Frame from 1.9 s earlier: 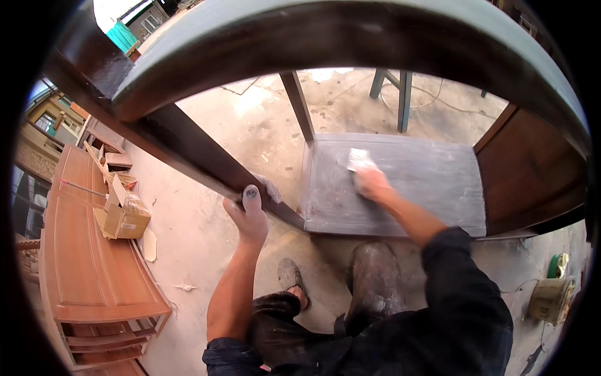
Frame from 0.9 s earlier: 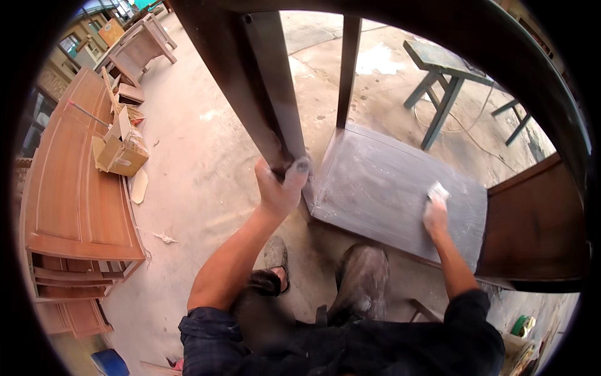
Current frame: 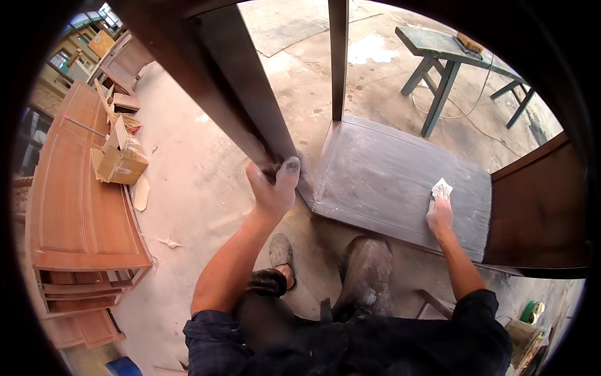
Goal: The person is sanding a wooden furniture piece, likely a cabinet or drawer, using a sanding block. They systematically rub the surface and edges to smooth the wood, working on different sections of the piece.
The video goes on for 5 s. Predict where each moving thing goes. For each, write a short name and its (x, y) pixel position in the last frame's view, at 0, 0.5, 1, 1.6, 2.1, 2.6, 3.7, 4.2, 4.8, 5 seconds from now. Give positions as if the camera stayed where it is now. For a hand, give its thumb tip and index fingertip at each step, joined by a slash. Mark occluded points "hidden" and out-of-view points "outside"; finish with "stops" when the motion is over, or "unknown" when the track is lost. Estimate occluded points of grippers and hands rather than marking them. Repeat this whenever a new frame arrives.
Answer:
white folded sandpaper: (441, 189) (421, 183) (389, 175) (377, 177) (401, 192) (431, 206) (332, 194) (353, 144) (353, 129) (366, 129)
left hand: (288, 154)/(295, 158) (285, 151)/(291, 159) (297, 146)/(303, 156) (287, 145)/(295, 151) (281, 148)/(290, 155) (278, 150)/(288, 156) (295, 146)/(297, 158) (302, 148)/(303, 154) (304, 156)/(302, 156) (303, 155)/(303, 159)
right hand: (418, 192)/(417, 181) (399, 191)/(401, 183) (383, 191)/(383, 184) (382, 195)/(383, 180) (399, 207)/(399, 195) (414, 218)/(415, 203) (334, 208)/(329, 191) (342, 167)/(341, 151) (343, 143)/(345, 127) (360, 140)/(363, 125)

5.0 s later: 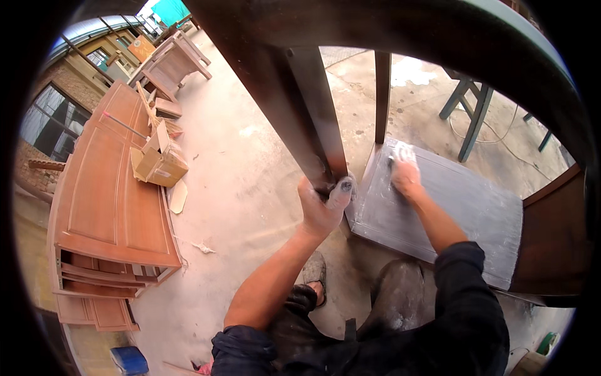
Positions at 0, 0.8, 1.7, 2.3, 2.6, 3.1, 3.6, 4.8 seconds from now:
white folded sandpaper: (403, 152) (403, 156) (416, 158) (402, 162) (430, 179) (397, 170) (386, 169) (386, 186)
right hand: (397, 163)/(400, 148) (399, 172)/(399, 154) (407, 169)/(406, 159) (396, 176)/(396, 163) (415, 187)/(417, 173) (396, 187)/(397, 175) (387, 190)/(386, 174) (388, 206)/(387, 190)

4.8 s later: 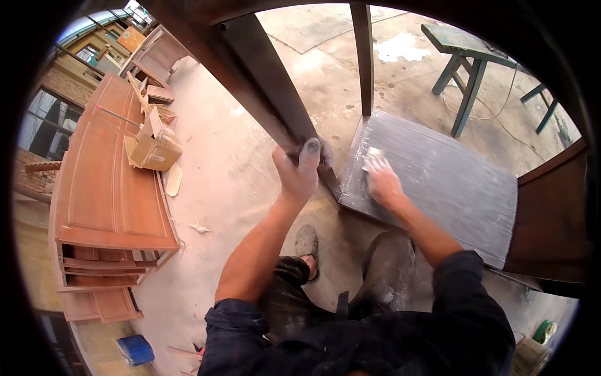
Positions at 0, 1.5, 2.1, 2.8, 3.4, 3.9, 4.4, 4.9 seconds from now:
white folded sandpaper: (373, 158) (372, 179) (354, 181) (336, 178) (349, 146) (364, 121) stops
left hand: (313, 138)/(318, 149) (317, 136)/(322, 145) (310, 133)/(317, 146) (302, 137)/(314, 145) (304, 140)/(313, 149) (326, 143)/(324, 145) (331, 144)/(328, 139) (331, 147)/(328, 139)
right hand: (375, 178)/(374, 162) (375, 198)/(372, 181) (361, 195)/(350, 180) (354, 188)/(333, 178) (353, 162)/(346, 146) (363, 132)/(359, 119) (367, 137)/(362, 124) (365, 134)/(362, 124)

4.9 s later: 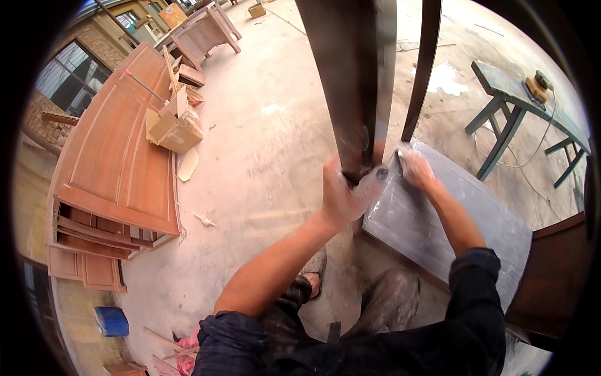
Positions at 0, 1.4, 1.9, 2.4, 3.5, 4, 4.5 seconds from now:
white folded sandpaper: (403, 151) (367, 209) (415, 239) (368, 229) (398, 243) (473, 363) outside
left hand: (380, 172)/(377, 163) (363, 156)/(365, 168) (365, 151)/(369, 174) (367, 148)/(367, 167) (371, 148)/(369, 164) (331, 136)/(343, 151) (354, 141)/(357, 156)
right hand: (397, 163)/(396, 153) (379, 217)/(367, 201) (406, 257)/(404, 237) (367, 248)/(370, 227) (396, 267)/(397, 246) (465, 375)/(468, 375) outside

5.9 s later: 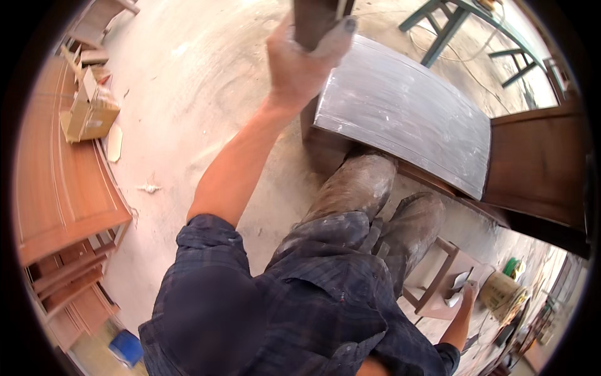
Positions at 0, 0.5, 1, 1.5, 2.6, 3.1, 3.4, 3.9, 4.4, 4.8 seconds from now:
narrow yellow-handled scraper: hidden hidden (488, 282) hidden (373, 149) stops
left hand: (336, 28)/(330, 34) (356, 43)/(335, 31) (336, 145)/(338, 117) (376, 168)/(381, 145) (331, 205)/(329, 186) (331, 205)/(329, 186) unknown
right hand: (474, 291)/(475, 287) (473, 265)/(478, 262) (485, 281)/(486, 282) (486, 280)/(488, 278) (376, 160)/(368, 143) (377, 159)/(367, 142) (380, 160)/(367, 141) (379, 161)/(366, 142) (377, 158)/(366, 142) (375, 158)/(365, 141)

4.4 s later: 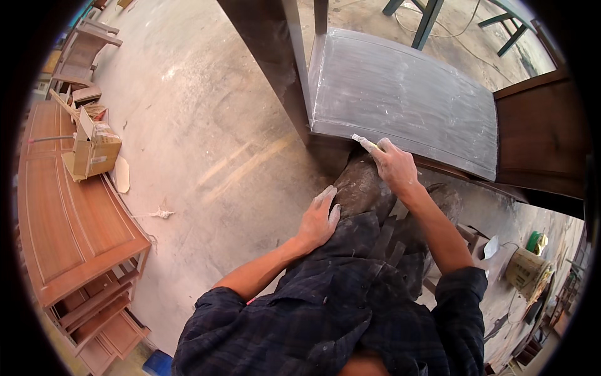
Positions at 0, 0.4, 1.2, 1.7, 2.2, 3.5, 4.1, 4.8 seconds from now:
narrow yellow-handled scraper: (368, 144) (369, 145) (457, 223) (456, 302) (465, 185) (461, 160) stops
left hand: (338, 209)/(334, 190) (338, 209)/(333, 191) (397, 154)/(394, 120) (461, 226)/(466, 213) (478, 195)/(482, 189) (458, 167)/(467, 165) stops
right hand: (378, 154)/(363, 140) (376, 155)/(363, 139) (451, 234)/(464, 219) (450, 306)/(456, 298) (471, 229)/(473, 222) (480, 239)/(481, 234) stops

